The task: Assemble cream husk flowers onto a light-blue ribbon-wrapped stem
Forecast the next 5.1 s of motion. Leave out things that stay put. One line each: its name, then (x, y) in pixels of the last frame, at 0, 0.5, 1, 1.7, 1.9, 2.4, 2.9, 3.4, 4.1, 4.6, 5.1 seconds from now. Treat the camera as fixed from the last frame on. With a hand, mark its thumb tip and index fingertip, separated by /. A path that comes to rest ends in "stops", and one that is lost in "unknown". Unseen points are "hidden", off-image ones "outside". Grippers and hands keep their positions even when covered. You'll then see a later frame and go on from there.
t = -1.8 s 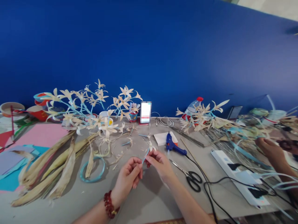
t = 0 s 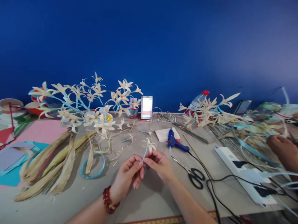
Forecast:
left hand: (142, 161)/(143, 165) (144, 161)/(144, 164) (142, 160)/(143, 165) (143, 160)/(142, 164) (143, 160)/(143, 164) (140, 158)/(140, 163) (140, 158)/(140, 164) (140, 159)/(140, 164) (141, 161)/(141, 166) (139, 157)/(141, 158) (141, 158)/(143, 153)
right hand: (144, 159)/(145, 160) (145, 159)/(147, 160) (145, 158)/(147, 158) (145, 156)/(147, 158) (145, 156)/(147, 158) (151, 155)/(150, 147) (156, 158)/(154, 157) (143, 158)/(144, 160) (144, 157)/(146, 160) (148, 152)/(149, 156) (144, 161)/(146, 163)

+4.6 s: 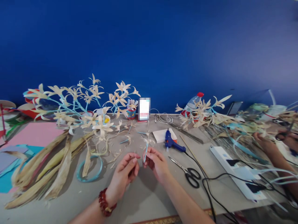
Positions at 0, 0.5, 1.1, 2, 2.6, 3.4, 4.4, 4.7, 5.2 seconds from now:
cream husk flower on light-blue wrapped stem: (147, 148) (141, 155) (135, 157) (136, 160) (133, 158) (134, 154) (145, 151) (148, 150) (147, 150)
left hand: (137, 158)/(139, 159) (139, 159)/(141, 154) (136, 158)/(135, 157) (135, 161)/(134, 160) (136, 159)/(136, 156) (136, 159)/(137, 155) (139, 161)/(140, 160) (136, 166)/(137, 167) (130, 166)/(130, 164)
right hand: (145, 153)/(147, 157) (142, 162)/(144, 163) (138, 165)/(140, 166) (139, 161)/(140, 164) (140, 161)/(141, 163) (142, 159)/(140, 159) (144, 155)/(146, 156) (148, 152)/(149, 154) (148, 153)/(149, 154)

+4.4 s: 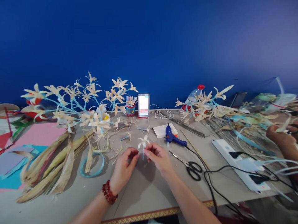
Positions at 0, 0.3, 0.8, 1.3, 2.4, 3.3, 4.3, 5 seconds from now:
cream husk flower on light-blue wrapped stem: (144, 146) (147, 145) (147, 145) (148, 146) (153, 141) (150, 143) (148, 144) (147, 144)
left hand: (138, 156)/(140, 155) (136, 162)/(137, 162) (131, 161)/(131, 160) (125, 164)/(129, 163) (143, 166)/(143, 168) (144, 156)/(143, 159) stops
right hand: (143, 150)/(145, 151) (147, 147)/(149, 149) (147, 148)/(148, 149) (148, 148)/(150, 149) (152, 146)/(154, 144) (149, 151)/(148, 145) (146, 152)/(148, 150) (145, 153)/(147, 150)

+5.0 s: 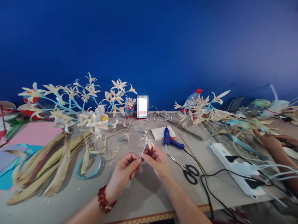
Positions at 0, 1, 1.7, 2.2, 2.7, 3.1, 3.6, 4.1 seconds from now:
cream husk flower on light-blue wrapped stem: (145, 146) (140, 144) (138, 142) (137, 140) (136, 140) (135, 141) (136, 139) (135, 142)
blue hot glue gun: (169, 139) (169, 139) (169, 139) (169, 138) (174, 133) (177, 130) (173, 152) (153, 164)
white paper pad: (160, 133) (160, 133) (160, 133) (160, 133) (165, 125) (161, 127) stops
left hand: (141, 158)/(140, 163) (136, 155)/(136, 160) (134, 156)/(133, 159) (133, 154)/(133, 158) (133, 153)/(132, 156) (132, 153)/(132, 157) stops
right hand: (143, 155)/(145, 152) (141, 154)/(140, 145) (165, 146)/(162, 141) (172, 144)/(170, 136) (177, 139)/(174, 133) (177, 133)/(175, 132) (169, 157)/(167, 152) (151, 170)/(152, 171)

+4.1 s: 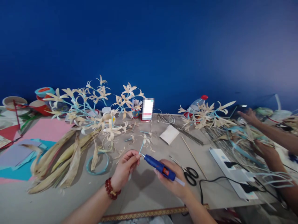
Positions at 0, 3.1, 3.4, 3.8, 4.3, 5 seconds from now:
blue hot glue gun: (160, 167) hidden (161, 166) (158, 167) (175, 145) (172, 148)

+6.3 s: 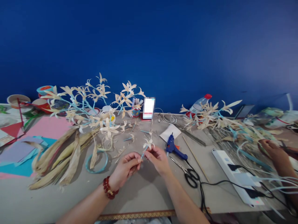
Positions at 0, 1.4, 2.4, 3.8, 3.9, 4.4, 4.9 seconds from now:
cream husk flower on light-blue wrapped stem: (146, 149) (142, 156) (120, 154) (153, 146) (152, 146) (153, 147) (155, 148)
light-blue ribbon roll: (97, 161) (97, 161) (97, 161) (151, 171) (152, 169) (159, 172) (156, 171)
left hand: (141, 158)/(140, 161) (137, 168)/(135, 171) (113, 167)/(113, 169) (147, 161)/(147, 165) (147, 160)/(147, 164) (149, 161)/(149, 162) (148, 162)/(149, 165)
right hand: (145, 152)/(146, 155) (142, 161)/(144, 165) (126, 162)/(122, 161) (161, 167)/(161, 166) (163, 164)/(162, 164) (161, 162)/(159, 161) (154, 163)/(157, 157)

